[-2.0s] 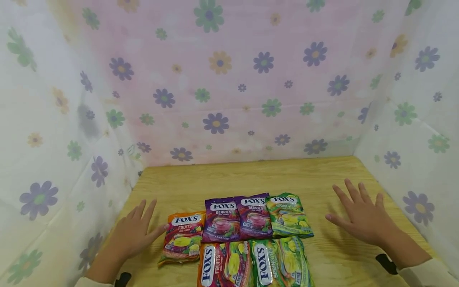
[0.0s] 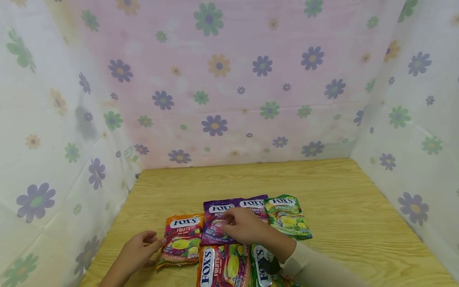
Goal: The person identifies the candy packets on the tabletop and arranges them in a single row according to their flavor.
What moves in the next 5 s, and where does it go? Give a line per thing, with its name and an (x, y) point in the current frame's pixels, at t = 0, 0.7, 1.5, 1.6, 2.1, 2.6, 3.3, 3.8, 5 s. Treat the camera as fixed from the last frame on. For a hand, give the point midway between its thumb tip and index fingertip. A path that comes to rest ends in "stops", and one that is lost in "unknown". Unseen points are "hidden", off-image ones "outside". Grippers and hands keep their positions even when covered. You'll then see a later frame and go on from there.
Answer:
orange Fox's Fruits candy packet: (181, 239) (181, 239) (181, 239) (180, 239) (179, 237) (176, 231) (172, 212) (168, 198) (167, 189)
left hand: (158, 235) (159, 234) (161, 233) (161, 233) (160, 232) (158, 226) (150, 201) (144, 187) (145, 185)
right hand: (215, 222) (195, 228) (189, 231) (189, 230) (183, 229) (181, 225) (180, 205) (176, 193) (171, 188)

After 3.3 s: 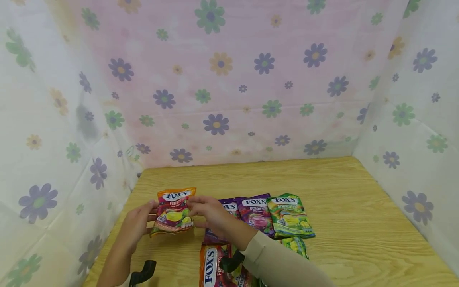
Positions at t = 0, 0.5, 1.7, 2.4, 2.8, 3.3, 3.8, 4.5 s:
orange Fox's Fruits candy packet: (174, 211) (170, 198) (169, 189) (169, 191) stops
left hand: (152, 201) (146, 187) (147, 185) (148, 186) (146, 187) (146, 189) (145, 188) (150, 186)
right hand: (182, 204) (178, 193) (173, 187) (171, 189) (171, 190) (172, 191) (170, 191) (175, 194)

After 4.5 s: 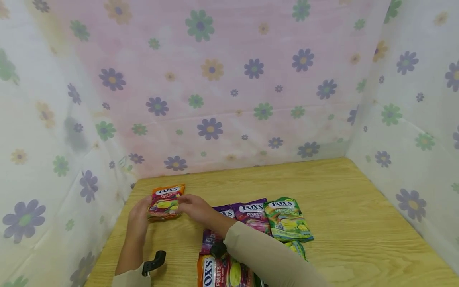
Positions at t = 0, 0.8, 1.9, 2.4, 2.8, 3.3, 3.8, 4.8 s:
orange Fox's Fruits candy packet: (166, 202) (173, 220) stops
left hand: (144, 196) (165, 221) (186, 253) (191, 264) (195, 263) (192, 261) (192, 261) (191, 251)
right hand: (171, 203) (190, 222) (233, 238) (245, 249) (245, 249) (243, 249) (242, 248) (243, 241)

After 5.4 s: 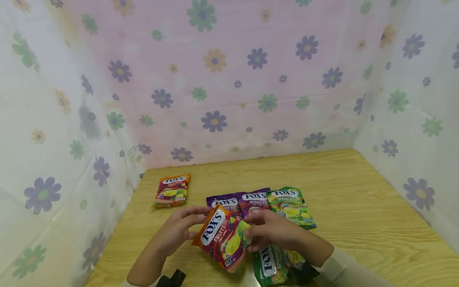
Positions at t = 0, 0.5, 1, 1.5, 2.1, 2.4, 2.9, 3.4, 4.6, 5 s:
orange Fox's Fruits candy packet: (223, 238) (231, 224) (233, 201) (227, 188) (210, 165) (207, 161) (202, 168) (200, 176) (202, 186) (202, 187)
left hand: (203, 212) (208, 199) (209, 203) (205, 189) (186, 166) (184, 164) (183, 170) (182, 177) (184, 189) (183, 189)
right hand: (238, 228) (241, 217) (242, 198) (237, 189) (218, 173) (218, 166) (215, 177) (210, 184) (207, 193) (208, 194)

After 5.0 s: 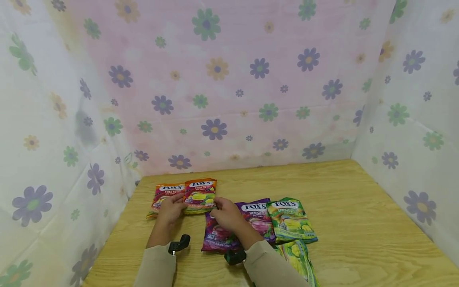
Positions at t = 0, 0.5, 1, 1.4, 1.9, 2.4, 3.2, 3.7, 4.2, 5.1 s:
left hand: (181, 198) (181, 197) (181, 197) (180, 195) (182, 189) (192, 186) (193, 204) (199, 217) (201, 220) (203, 221)
right hand: (207, 203) (207, 203) (208, 203) (209, 202) (210, 199) (212, 193) (227, 200) (233, 200) (227, 208) (230, 215)

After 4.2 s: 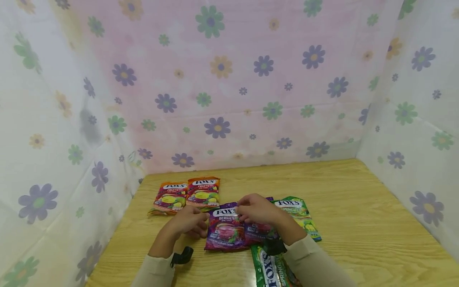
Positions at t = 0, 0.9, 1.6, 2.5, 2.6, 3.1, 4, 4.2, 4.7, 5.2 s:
purple Fox's Berries candy packet: (226, 227) (226, 227) (227, 227) (227, 229) (227, 229) (223, 222) (225, 207) (226, 205) (227, 198) (227, 191)
left hand: (204, 218) (206, 220) (208, 221) (208, 220) (207, 219) (204, 213) (201, 197) (202, 197) (204, 194) (207, 190)
right hand: (230, 207) (233, 214) (233, 211) (230, 210) (230, 210) (229, 203) (232, 192) (233, 191) (234, 187) (235, 183)

